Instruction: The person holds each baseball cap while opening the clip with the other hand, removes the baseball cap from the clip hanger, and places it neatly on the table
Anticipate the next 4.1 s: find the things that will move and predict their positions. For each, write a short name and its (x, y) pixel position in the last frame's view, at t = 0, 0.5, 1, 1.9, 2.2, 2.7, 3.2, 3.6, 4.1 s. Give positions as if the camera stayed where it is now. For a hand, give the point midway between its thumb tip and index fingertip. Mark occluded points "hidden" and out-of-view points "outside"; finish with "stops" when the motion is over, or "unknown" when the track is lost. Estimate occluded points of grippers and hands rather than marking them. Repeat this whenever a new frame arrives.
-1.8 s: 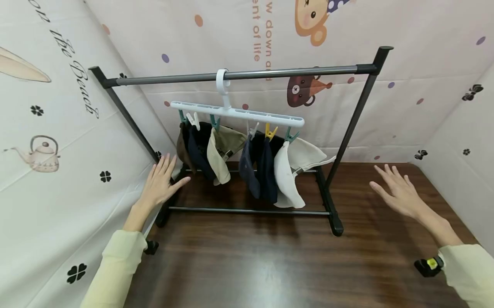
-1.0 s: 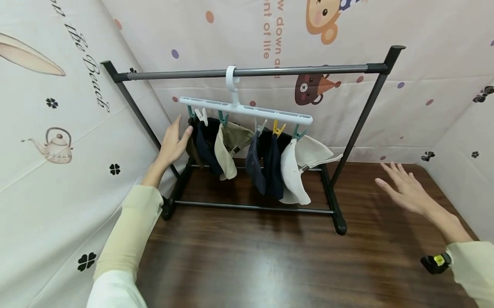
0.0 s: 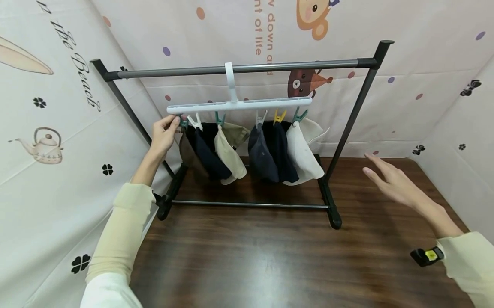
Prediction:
brown baseball cap: (190, 154) (190, 154) (190, 154) (227, 184) (227, 185) (238, 203) (265, 213) (292, 218) (339, 216)
white clip hanger: (239, 105) (252, 105) (264, 106) (264, 107) (263, 107) (263, 107) (263, 107) (259, 107) (255, 105)
left hand: (179, 116) (194, 120) (209, 131) (214, 138) (214, 139) (211, 136) (206, 131) (203, 127) (197, 143)
right hand: (370, 161) (354, 148) (289, 143) (218, 168) (214, 163) (223, 174) (254, 185) (289, 192) (342, 184)

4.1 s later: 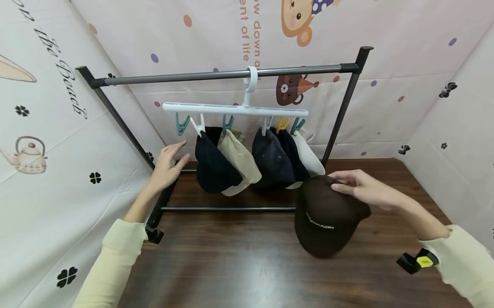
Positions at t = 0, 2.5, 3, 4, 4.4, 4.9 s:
brown baseball cap: (328, 216) (414, 217) stops
left hand: (188, 148) (185, 173) (192, 156) (199, 116) (200, 118) (204, 127)

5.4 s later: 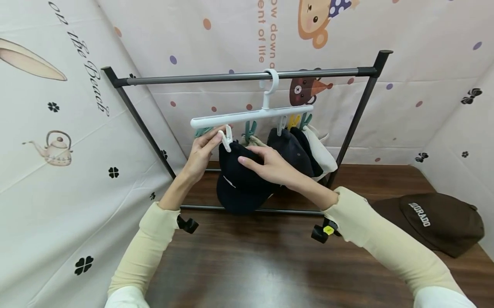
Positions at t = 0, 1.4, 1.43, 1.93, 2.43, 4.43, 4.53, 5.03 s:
navy baseball cap with white R: (243, 178) (274, 210) (277, 211) (310, 222) (362, 214) (410, 203) (409, 202) (415, 207)
left hand: (225, 128) (218, 123) (218, 123) (215, 132) (209, 153) (200, 169) stops
right hand: (240, 156) (266, 178) (268, 179) (306, 191) (355, 185) (455, 196) stops

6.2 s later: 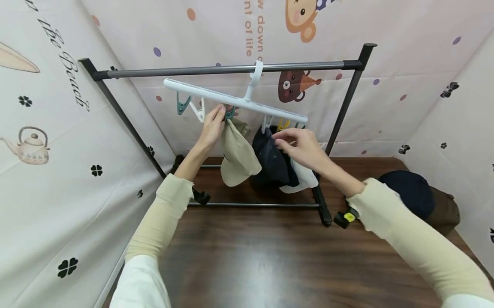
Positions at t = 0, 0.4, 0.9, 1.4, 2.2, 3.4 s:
beige baseball cap: (239, 154) (242, 164) (241, 171) (246, 172) (270, 192) (322, 204)
left hand: (227, 103) (235, 110) (237, 115) (236, 117) (231, 113) (200, 154)
right hand: (277, 138) (243, 140) (241, 142) (243, 142) (260, 163) (325, 176)

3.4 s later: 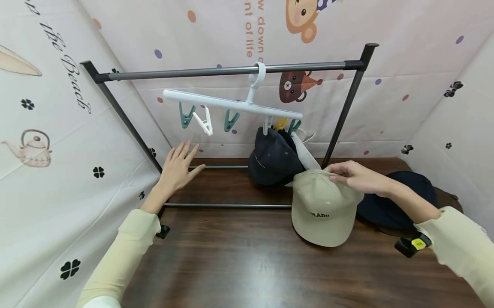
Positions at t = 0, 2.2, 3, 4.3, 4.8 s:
beige baseball cap: (324, 206) hidden (379, 198) stops
gray-blue baseball cap: (272, 157) (272, 157) (272, 157) (260, 165) (259, 168)

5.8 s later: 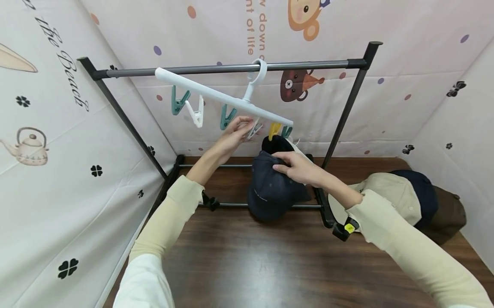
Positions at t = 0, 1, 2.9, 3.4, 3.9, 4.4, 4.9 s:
gray-blue baseball cap: (273, 187) (293, 203) hidden (370, 201) stops
left hand: (255, 121) (217, 136) unknown
right hand: (272, 163) (301, 171) unknown

